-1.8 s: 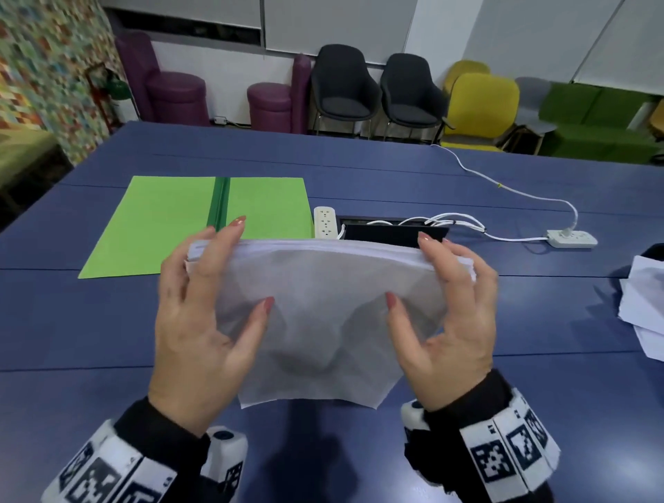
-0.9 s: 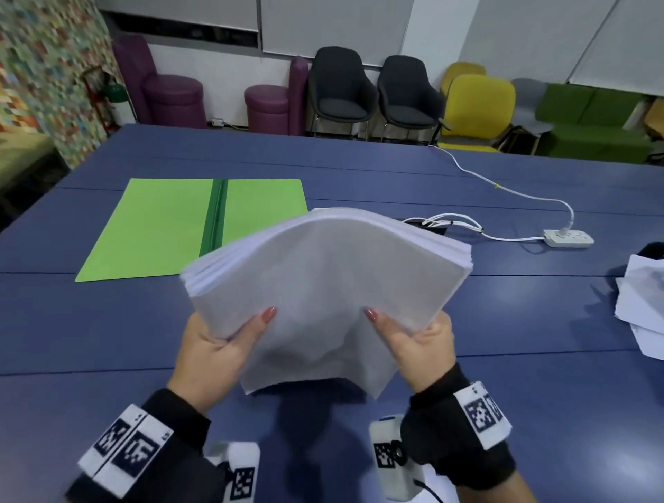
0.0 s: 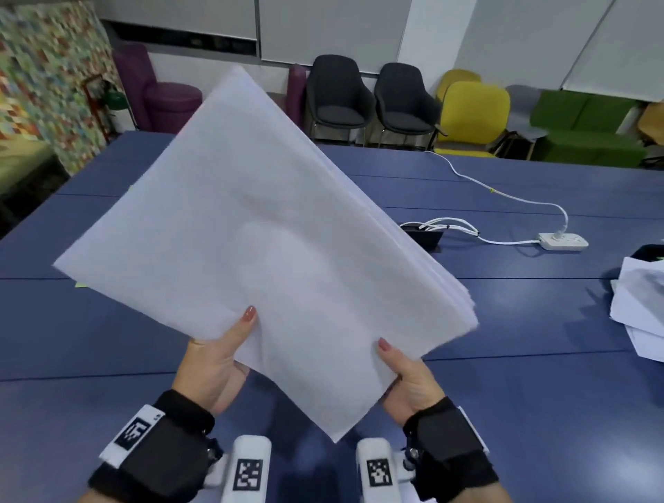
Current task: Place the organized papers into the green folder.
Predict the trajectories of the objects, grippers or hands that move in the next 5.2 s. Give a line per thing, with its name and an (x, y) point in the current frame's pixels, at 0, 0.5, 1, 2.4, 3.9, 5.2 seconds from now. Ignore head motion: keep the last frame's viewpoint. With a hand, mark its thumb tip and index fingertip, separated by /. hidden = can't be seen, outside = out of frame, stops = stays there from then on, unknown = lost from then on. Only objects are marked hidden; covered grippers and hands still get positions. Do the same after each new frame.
stack of white papers: (275, 259) (308, 339) (311, 351) (308, 354) (311, 341) (312, 313)
left hand: (254, 314)/(256, 283) (221, 337)/(210, 343) (234, 379)/(228, 358) (191, 332)/(204, 323) (180, 303)/(188, 300) (232, 349)/(234, 329)
right hand: (380, 356)/(363, 320) (398, 352)/(397, 341) (390, 362)/(407, 351) (440, 306)/(423, 314) (448, 295)/(427, 301) (385, 327)/(437, 314)

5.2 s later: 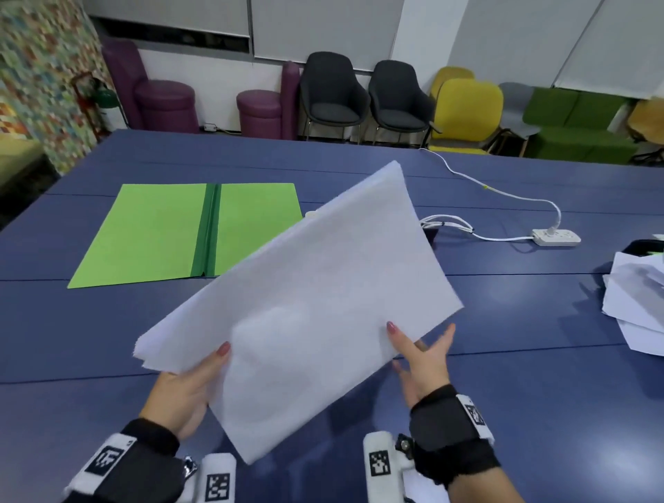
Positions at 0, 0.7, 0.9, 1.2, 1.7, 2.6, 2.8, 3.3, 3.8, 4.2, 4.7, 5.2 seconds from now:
stack of white papers: (309, 311) (310, 281) (314, 310) (315, 308) (313, 316) (313, 313) (313, 313) (318, 304) (309, 330) (305, 336) (317, 317) (316, 316)
left hand: (229, 348)/(231, 329) (258, 310)/(250, 286) (262, 339)/(250, 306) (264, 327)/(262, 310) (265, 300)/(227, 220) (257, 326)/(251, 307) (262, 329)/(261, 320) (259, 339)/(263, 317) (257, 365)/(245, 313) (251, 367)/(258, 340) (265, 360)/(275, 353) (265, 353)/(277, 335)
right hand: (382, 324)/(433, 311) (364, 314)/(363, 305) (357, 331)/(371, 310) (361, 324)/(378, 301) (382, 298)/(403, 230) (365, 320)/(373, 301) (355, 330)/(363, 320) (361, 336)/(364, 325) (363, 343)/(373, 316) (358, 359)/(359, 339) stops

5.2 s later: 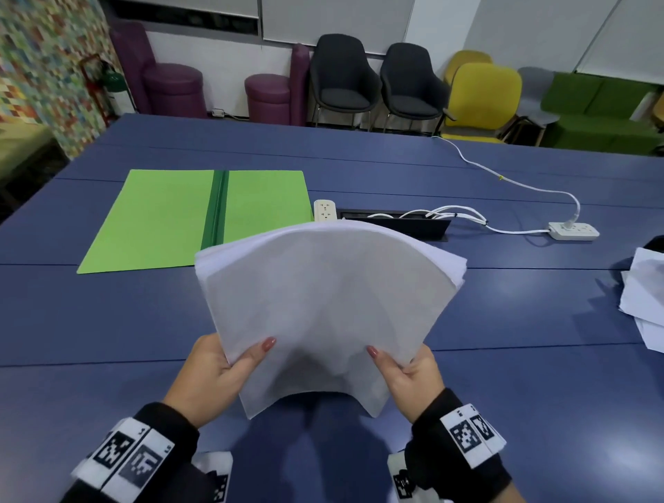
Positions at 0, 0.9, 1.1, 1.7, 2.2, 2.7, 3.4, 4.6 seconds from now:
stack of white papers: (325, 309) (328, 313) (326, 318) (328, 321) (327, 296) (352, 239) (355, 220) (306, 374)
green folder: (212, 216) (212, 216) (212, 216) (212, 216) (212, 216) (212, 216) (205, 238) (217, 330)
left hand: (272, 347)/(285, 328) (273, 352)/(277, 326) (282, 362)/(274, 325) (258, 332)/(265, 304) (267, 289)/(263, 273) (245, 258)/(250, 248) (258, 302)/(249, 276) (196, 395)/(219, 357)
right hand: (369, 348)/(366, 338) (395, 331)/(398, 322) (380, 342)/(384, 320) (387, 336)/(400, 294) (376, 313)/(370, 306) (388, 256)/(381, 250) (386, 230)/(381, 228) (360, 337)/(373, 347)

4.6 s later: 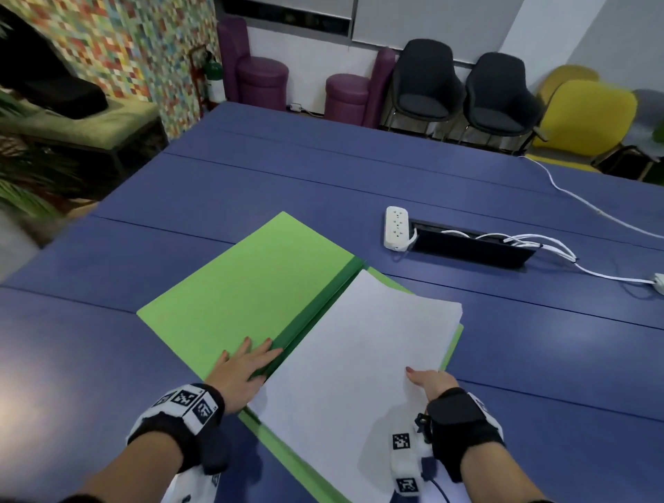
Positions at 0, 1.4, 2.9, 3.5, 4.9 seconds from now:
green folder: (285, 316) (307, 290) (320, 332) (320, 301) (306, 303)
left hand: (260, 374)/(283, 342) (244, 363)/(248, 348) (268, 412)/(253, 350) (270, 374)/(257, 313) (262, 380)/(251, 322)
right hand: (421, 355)/(431, 368) (391, 361)/(411, 371) (368, 358)/(372, 344) (354, 321)/(368, 315) (345, 358)/(363, 346)

